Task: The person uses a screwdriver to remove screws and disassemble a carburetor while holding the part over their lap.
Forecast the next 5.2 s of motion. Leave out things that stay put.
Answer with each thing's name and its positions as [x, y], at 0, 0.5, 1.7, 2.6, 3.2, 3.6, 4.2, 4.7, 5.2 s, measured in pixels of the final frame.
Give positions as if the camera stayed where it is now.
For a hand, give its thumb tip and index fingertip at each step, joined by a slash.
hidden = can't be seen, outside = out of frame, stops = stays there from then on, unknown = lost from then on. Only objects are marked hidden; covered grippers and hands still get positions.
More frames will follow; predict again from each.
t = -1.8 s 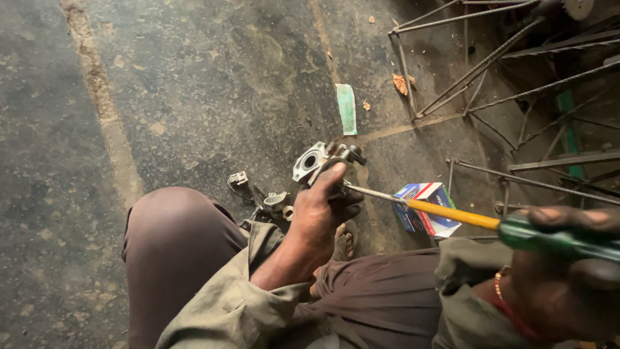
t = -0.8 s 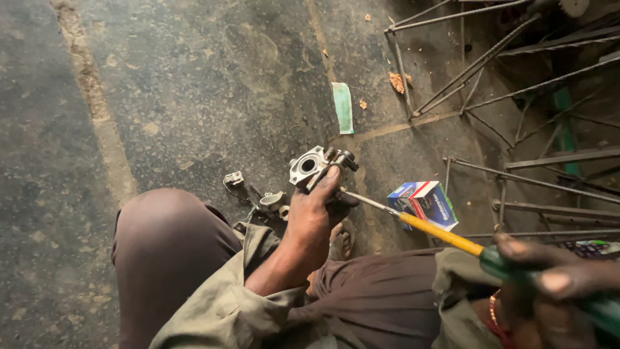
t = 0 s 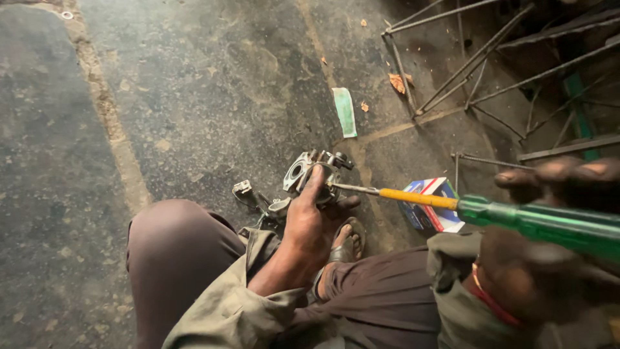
metal carburetor body: [315, 176] [315, 182] [309, 179] [306, 179] [307, 181] [307, 182] [302, 179] stops
green-handled screwdriver with yellow shaft: [458, 205] [443, 191] [430, 163] [428, 159] [417, 153] [421, 170] [440, 175] [447, 170] [438, 169]
left hand: [314, 172]/[332, 179] [309, 175]/[329, 188] [303, 171]/[327, 184] stops
right hand: [537, 230]/[584, 201] [463, 205]/[533, 161] [391, 175]/[404, 158] [374, 174]/[391, 145] [372, 182]/[387, 141] [369, 182]/[381, 148] [370, 187]/[380, 146] [374, 181]/[389, 137] [368, 182]/[382, 144]

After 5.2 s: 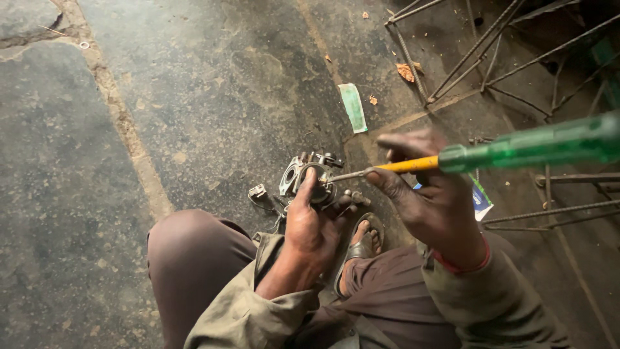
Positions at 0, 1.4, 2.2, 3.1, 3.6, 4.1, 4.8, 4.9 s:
metal carburetor body: [310, 179] [307, 183] [308, 182] [303, 184] [303, 174] [253, 167] [261, 166] [265, 165]
green-handled screwdriver with yellow shaft: [442, 161] [433, 170] [441, 181] [339, 180] [347, 192] [362, 161] [334, 190] [342, 165]
left hand: [308, 173]/[327, 179] [305, 176]/[325, 182] [308, 175]/[323, 180] [309, 180]/[330, 178] [303, 178]/[318, 178] [245, 158]/[262, 168] [254, 160]/[274, 166] [258, 158]/[278, 166]
right hand: [372, 179]/[382, 140] [374, 184]/[388, 135] [375, 189]/[381, 133] [333, 196]/[343, 188] [353, 192]/[338, 173] [341, 160]/[343, 165] [323, 177]/[319, 178] [330, 150]/[327, 157]

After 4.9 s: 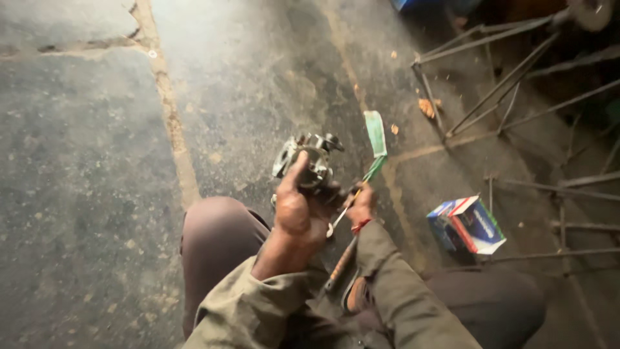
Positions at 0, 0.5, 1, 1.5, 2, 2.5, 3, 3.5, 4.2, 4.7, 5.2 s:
metal carburetor body: [305, 162] [316, 171] [330, 179] [335, 181] [333, 180] [327, 178] [337, 183] [336, 185] [338, 185] stops
green-handled screwdriver with yellow shaft: [366, 178] [459, 124] [478, 165] [486, 169] [486, 171] [475, 177] [482, 176] [483, 178] [475, 173] [478, 170] [481, 180]
left hand: [300, 155]/[316, 165] [318, 164]/[332, 175] [331, 176]/[348, 184] [337, 180]/[353, 184] [338, 177]/[356, 185] [333, 176]/[348, 182] [343, 181]/[355, 188] [343, 182]/[356, 190] [345, 182]/[357, 195] stops
right hand: [356, 163]/[353, 169] [419, 142]/[421, 122] [428, 178]/[444, 155] [435, 179]/[450, 162] [433, 179]/[449, 162] [422, 186]/[435, 156] [422, 180]/[435, 156] [421, 188]/[432, 160] [425, 186]/[442, 159] [428, 179]/[438, 159] [451, 194]/[463, 154]

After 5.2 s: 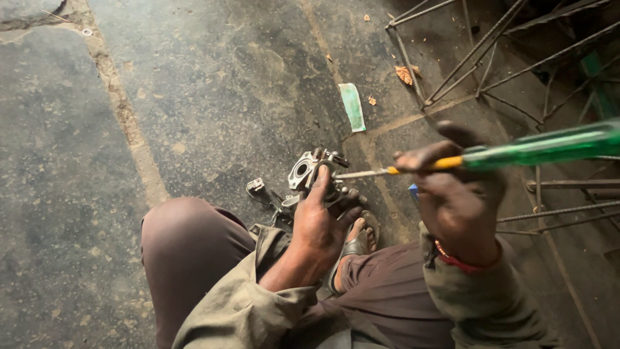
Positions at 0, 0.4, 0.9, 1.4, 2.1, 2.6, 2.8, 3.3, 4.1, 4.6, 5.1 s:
metal carburetor body: [315, 174] [314, 169] [310, 168] [302, 162] [273, 149] [256, 155] [252, 159] [280, 183] [332, 201] [338, 200] [336, 208]
green-handled screwdriver with yellow shaft: [464, 161] [394, 174] [368, 206] [410, 173] [365, 164] [341, 159] [333, 157] [374, 129] [393, 199] [393, 202] [384, 194]
black carburetor cap: hidden hidden hidden hidden [289, 101] [276, 101] [260, 101] [287, 163] [331, 243] [337, 246] [336, 232]
left hand: [321, 168]/[337, 177] [323, 168]/[337, 170] [318, 174]/[328, 168] [281, 159]/[311, 155] [231, 153]/[291, 138] [211, 158]/[277, 140] [212, 152]/[291, 159] [243, 153]/[320, 177] [304, 166]/[346, 175] [312, 176]/[334, 163] [311, 201]/[329, 180]
right hand: [432, 177]/[444, 134] [364, 180]/[364, 177] [345, 189]/[348, 175] [370, 171]/[371, 167] [265, 173]/[270, 183] [267, 163]/[271, 170] [290, 146]/[291, 151] [349, 144]/[334, 122] [372, 210]/[367, 185] [373, 211]/[373, 187] [360, 212]/[363, 189]

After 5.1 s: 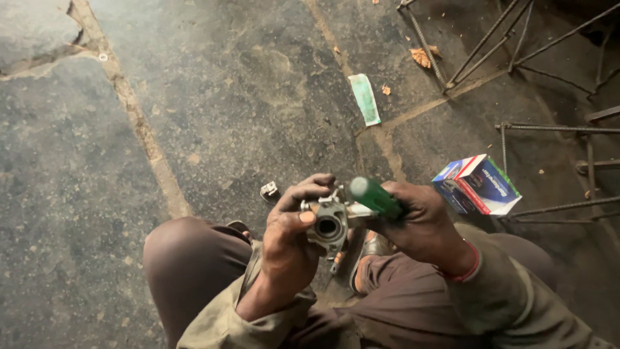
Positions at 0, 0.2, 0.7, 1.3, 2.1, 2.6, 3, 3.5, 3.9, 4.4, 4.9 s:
metal carburetor body: [331, 221] [314, 213] [295, 200] [297, 197] [319, 214] [328, 220] [324, 218] [328, 225] [315, 220] [289, 201] [269, 183]
green-handled screwdriver with yellow shaft: [384, 204] [374, 193] [344, 209] [363, 208] [345, 196] [340, 188] [340, 188] [337, 185] [346, 202] [352, 201] [339, 201]
black carburetor cap: [335, 245] [335, 239] [334, 226] [337, 220] hidden hidden hidden hidden hidden [328, 221] hidden
left hand: [303, 217]/[323, 192] [279, 203]/[300, 178] [259, 195]/[269, 175] [265, 196]/[280, 171] [329, 242]/[314, 193] [332, 242]/[322, 202] [323, 237]/[319, 197] [328, 241]/[322, 207] [289, 221]/[303, 199] [236, 187]/[282, 168] [225, 180]/[261, 163]
right hand: [358, 223]/[360, 200] [355, 215]/[355, 209] [347, 209]/[329, 238] [342, 216]/[350, 226] [349, 208]/[335, 218] [342, 217]/[338, 223] [343, 217]/[338, 222] [341, 219]/[334, 227] [339, 235]/[329, 229] [341, 216]/[335, 209] [327, 213]/[327, 209]

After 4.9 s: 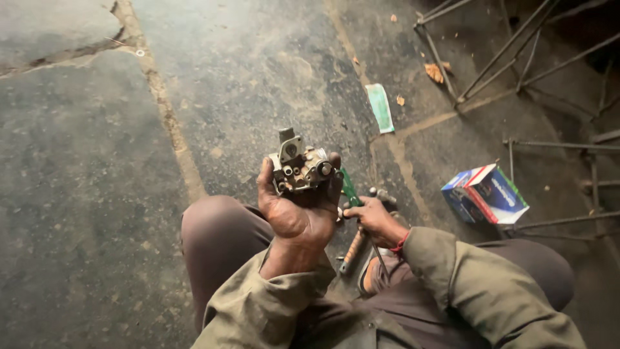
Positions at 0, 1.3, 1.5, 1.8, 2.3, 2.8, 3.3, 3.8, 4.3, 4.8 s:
metal carburetor body: [301, 167] [354, 188] [356, 190] [354, 187] [353, 187] [348, 185] [350, 187] [352, 184] [351, 184] [369, 196]
green-handled screwdriver with yellow shaft: [354, 199] [409, 209] [406, 212] [400, 211] [396, 228] [391, 208] [391, 228] [384, 220] [393, 192] [415, 197]
left hand: [262, 161]/[296, 148] [325, 174]/[357, 177] [335, 175]/[362, 168] [358, 190]/[363, 177] [362, 201]/[373, 173] [364, 204]/[366, 168] [366, 206]/[369, 172] [361, 184]/[348, 174] [371, 200]/[357, 179] [379, 219]/[369, 191]
right hand: [341, 210]/[341, 206] [373, 225]/[389, 187] [377, 223]/[392, 185] [380, 224]/[392, 186] [380, 236]/[389, 191] [381, 231]/[395, 193] [378, 239]/[383, 206] [381, 230]/[384, 198] [380, 218]/[385, 192] [413, 229]/[395, 207]

